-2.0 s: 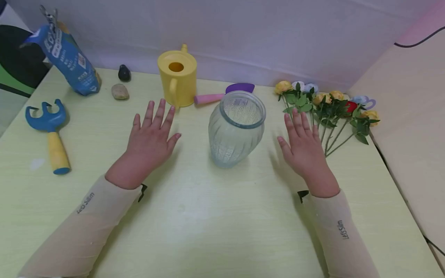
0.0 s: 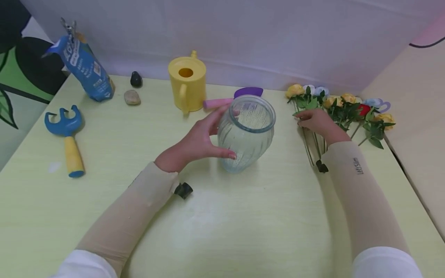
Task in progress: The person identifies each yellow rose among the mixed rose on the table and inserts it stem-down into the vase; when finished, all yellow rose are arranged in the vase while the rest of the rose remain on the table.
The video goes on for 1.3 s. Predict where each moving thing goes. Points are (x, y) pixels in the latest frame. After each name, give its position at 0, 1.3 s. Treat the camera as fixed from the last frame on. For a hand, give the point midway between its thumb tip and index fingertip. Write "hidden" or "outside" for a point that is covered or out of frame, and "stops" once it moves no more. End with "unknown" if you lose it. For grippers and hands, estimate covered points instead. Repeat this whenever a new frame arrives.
yellow rose: (298, 107) (277, 32)
right hand: (289, 120) (268, 23)

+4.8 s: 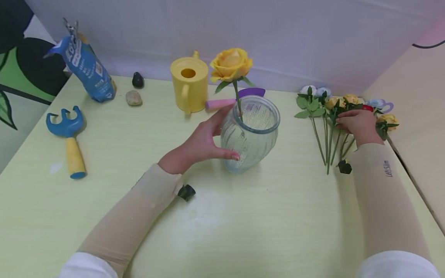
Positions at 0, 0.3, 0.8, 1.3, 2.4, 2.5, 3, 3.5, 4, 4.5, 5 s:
yellow rose: (334, 111) (334, 111) (334, 112) (336, 111) (333, 80) (328, 72) (308, 35) (293, 25) (267, 43) (255, 55) (254, 61)
right hand: (328, 117) (323, 122) (320, 126) (324, 120) (318, 83) (313, 76) (295, 37) (278, 39) (254, 70) (244, 94) (245, 99)

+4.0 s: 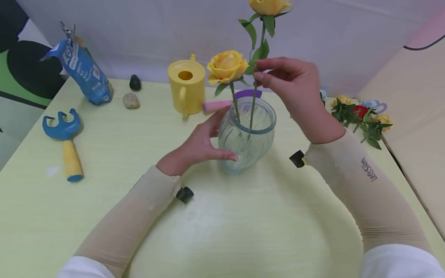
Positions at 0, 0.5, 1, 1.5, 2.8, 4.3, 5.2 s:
yellow rose: (262, 45) (251, 57) (250, 63) stops
yellow rose: (341, 111) (341, 111) (341, 111) (341, 111) (341, 111) (338, 113) (344, 102)
right hand: (250, 72) (240, 95) (242, 100) (254, 101) (343, 101) (324, 128) (327, 113)

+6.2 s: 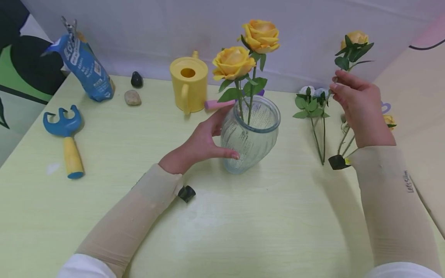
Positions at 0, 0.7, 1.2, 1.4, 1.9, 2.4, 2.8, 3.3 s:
yellow rose: (346, 66) (325, 28) (306, 40) (298, 43) (294, 47) (292, 51) (291, 62) (279, 89)
right hand: (324, 78) (303, 42) (276, 66) (271, 74) (262, 88) (259, 97) (261, 102) (281, 108)

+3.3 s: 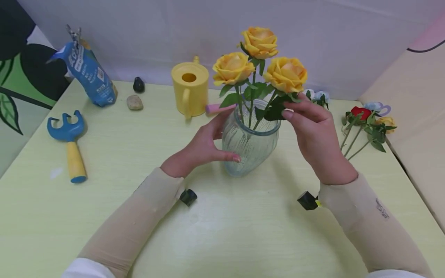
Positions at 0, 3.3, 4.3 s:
yellow rose: (376, 134) (385, 132) (378, 85)
right hand: (281, 111) (365, 131) (357, 90)

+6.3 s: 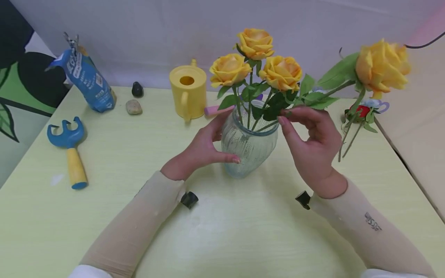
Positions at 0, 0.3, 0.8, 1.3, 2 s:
yellow rose: (344, 86) (321, 86) (299, 95) (298, 96) hidden
right hand: (279, 116) (273, 118) (274, 126) (285, 110) unknown

